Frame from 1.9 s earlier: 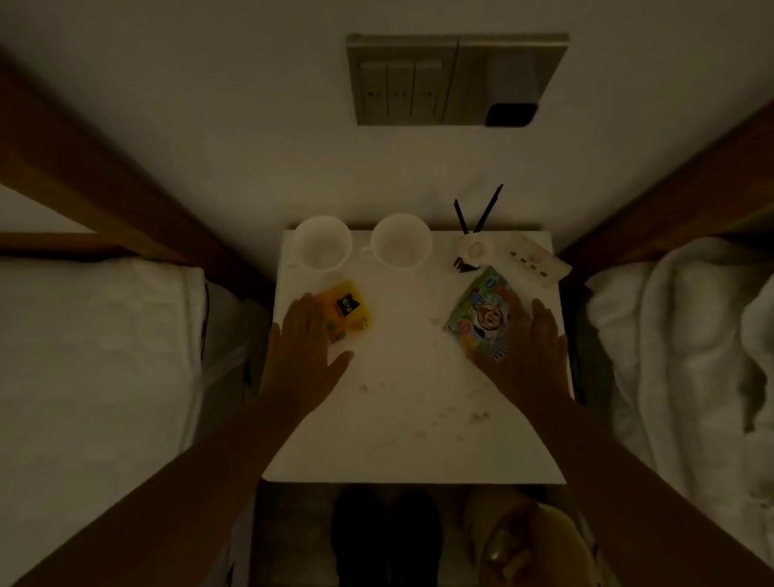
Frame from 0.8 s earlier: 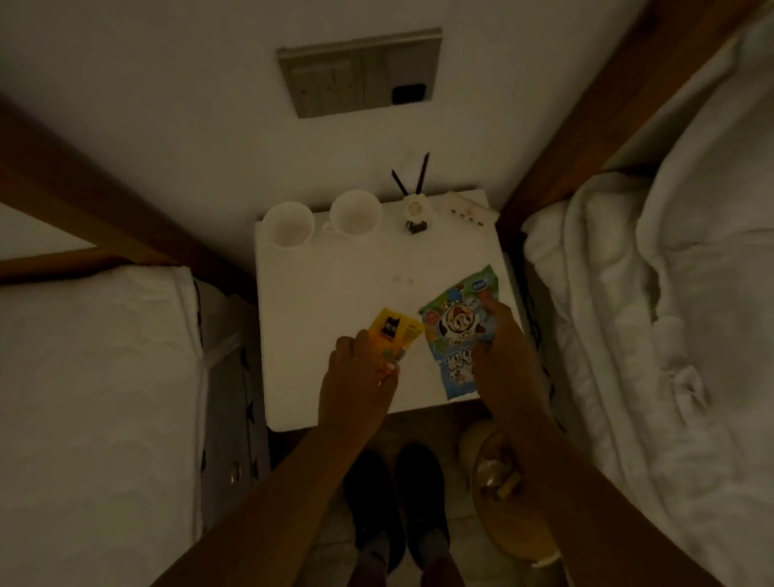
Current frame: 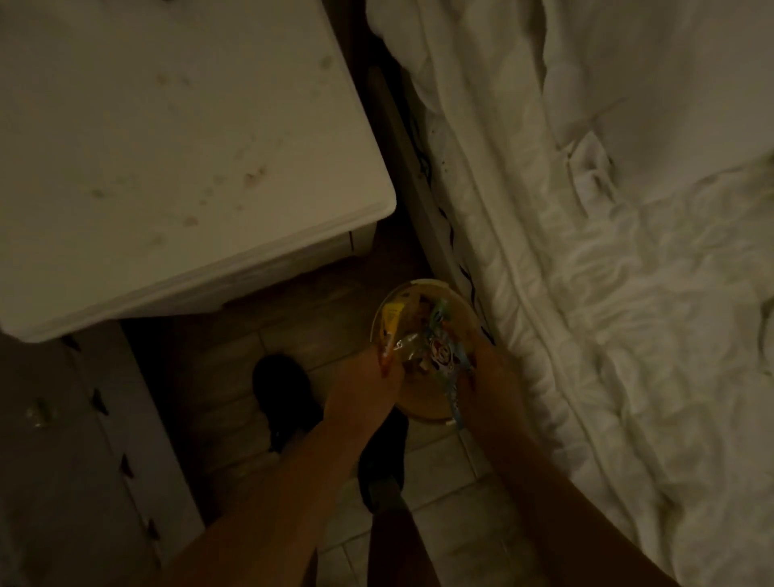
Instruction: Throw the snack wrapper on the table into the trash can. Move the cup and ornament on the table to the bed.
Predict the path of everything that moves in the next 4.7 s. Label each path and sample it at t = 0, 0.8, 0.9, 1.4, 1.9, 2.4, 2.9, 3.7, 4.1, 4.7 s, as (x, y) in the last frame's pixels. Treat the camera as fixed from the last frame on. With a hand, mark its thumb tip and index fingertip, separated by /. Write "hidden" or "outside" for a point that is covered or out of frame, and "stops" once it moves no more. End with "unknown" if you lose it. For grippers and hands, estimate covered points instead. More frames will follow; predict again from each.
green and blue snack wrapper: (445, 353) (423, 336) (423, 336) (423, 336) hidden hidden hidden hidden hidden hidden
left hand: (395, 360)/(391, 382) (415, 358)/(414, 366) (412, 359)/(411, 368) (330, 331)/(319, 333) outside outside outside outside outside outside
right hand: (463, 363)/(461, 317) (449, 370)/(448, 351) (446, 372)/(439, 359) (395, 327)/(392, 324) (81, 143)/(90, 127) outside (18, 24)/outside outside outside outside

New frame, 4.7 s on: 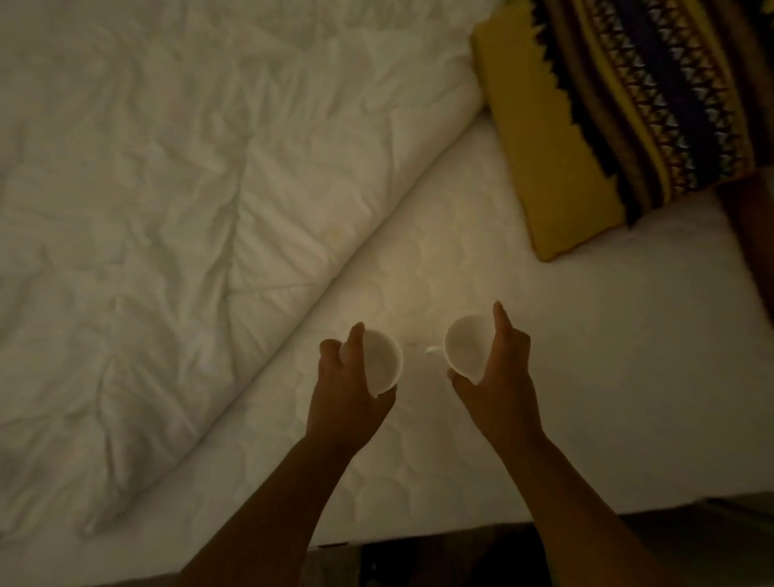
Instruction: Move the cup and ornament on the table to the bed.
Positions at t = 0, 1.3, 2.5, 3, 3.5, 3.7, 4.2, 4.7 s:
white cup: (371, 361) (347, 358) stops
white cup: (476, 347) (439, 342) stops
reed diffuser with white flower: outside outside outside outside outside outside (599, 375) (551, 343)
small white sign card: outside outside outside outside outside outside (681, 381) (606, 331)
left hand: (400, 388)/(357, 323) (574, 472)/(560, 400) outside outside outside outside (611, 401)/(595, 377) (557, 355)/(544, 324)
right hand: (444, 366)/(503, 303) (606, 483)/(652, 439) outside outside outside outside (698, 394)/(683, 377) (623, 334)/(606, 322)

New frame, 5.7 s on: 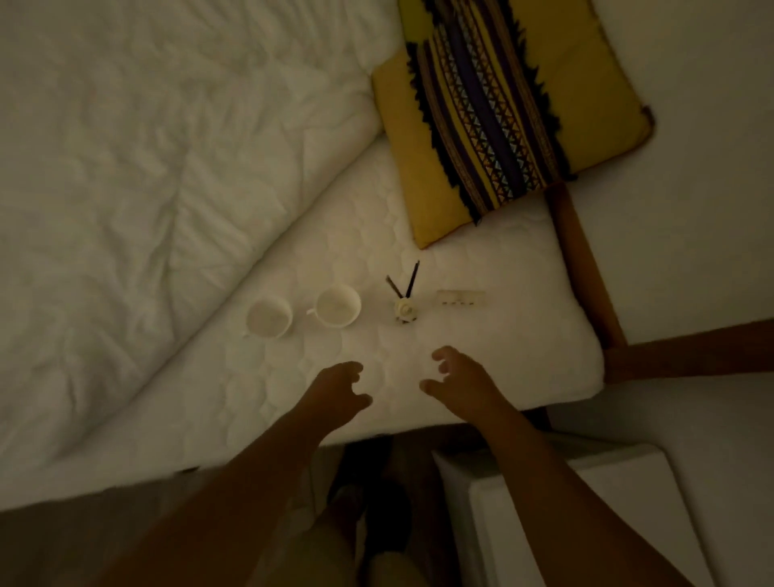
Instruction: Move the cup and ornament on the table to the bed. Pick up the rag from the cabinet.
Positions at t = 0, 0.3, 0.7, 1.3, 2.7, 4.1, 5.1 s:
left hand: (373, 397)/(359, 364) (221, 517)/(212, 476) outside unknown
right hand: (418, 382)/(432, 357) (277, 499)/(292, 459) outside unknown

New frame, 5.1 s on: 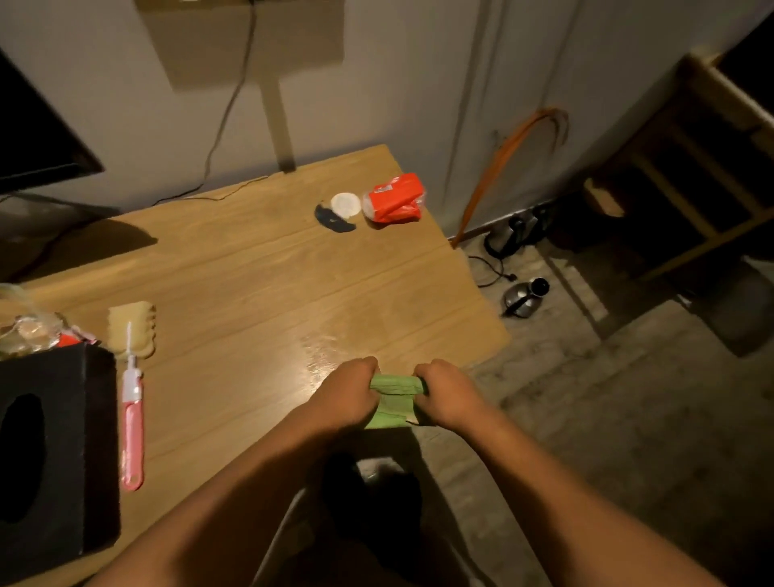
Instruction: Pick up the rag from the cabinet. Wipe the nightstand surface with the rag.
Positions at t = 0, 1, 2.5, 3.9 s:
green rag: (395, 401) outside hidden hidden
left hand: (370, 389)/(374, 385) outside unknown

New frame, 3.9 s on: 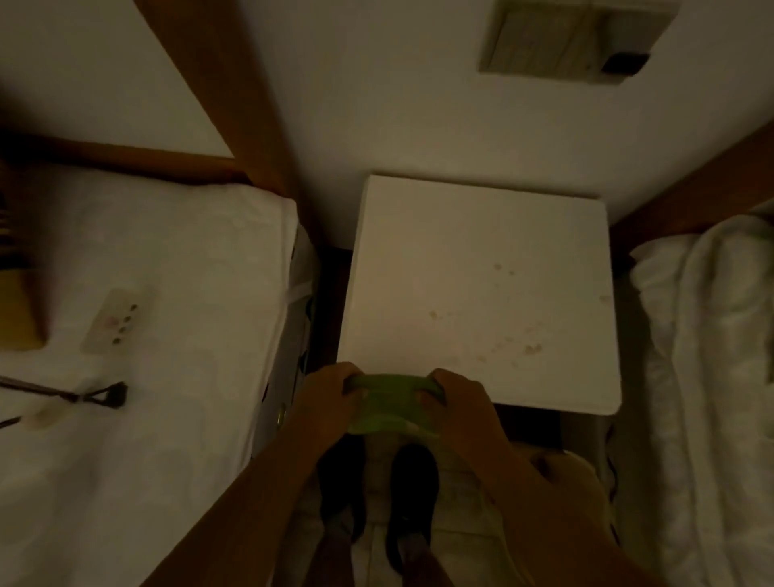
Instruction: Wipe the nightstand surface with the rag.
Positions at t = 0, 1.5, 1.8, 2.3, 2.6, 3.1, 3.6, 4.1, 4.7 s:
green rag: (393, 404) (413, 339) (444, 270) (468, 205) (468, 236) (482, 367) (541, 367) (583, 261) (504, 265)
left hand: (362, 387)/(363, 385) (382, 385)/(399, 340) (420, 286)/(432, 263) (449, 218)/(465, 189) (453, 251)/(462, 223) (460, 415)/(475, 362) (529, 401)/(535, 360) (575, 275)/(585, 246) (490, 284)/(498, 255)
right hand: (418, 391)/(426, 399) (412, 358)/(426, 321) (449, 289)/(456, 255) (467, 218)/(477, 187) (465, 256)/(478, 223) (475, 392)/(495, 352) (534, 383)/(555, 357) (575, 278)/(599, 251) (494, 284)/(512, 252)

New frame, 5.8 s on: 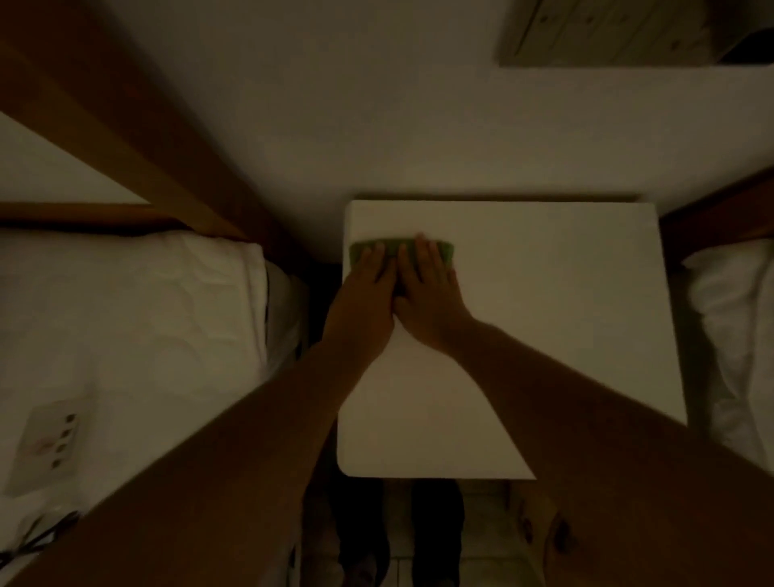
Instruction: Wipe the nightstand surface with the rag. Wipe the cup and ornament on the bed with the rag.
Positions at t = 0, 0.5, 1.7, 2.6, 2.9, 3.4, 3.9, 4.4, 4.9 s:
green rag: (400, 265) (399, 303) (387, 464) outside outside outside outside outside outside
left hand: (391, 286)/(390, 246) (388, 336)/(387, 291) (389, 502)/(375, 446) outside outside outside outside outside outside
right hand: (393, 293)/(406, 245) (392, 339)/(407, 285) (408, 455)/(413, 438) outside outside outside outside outside outside

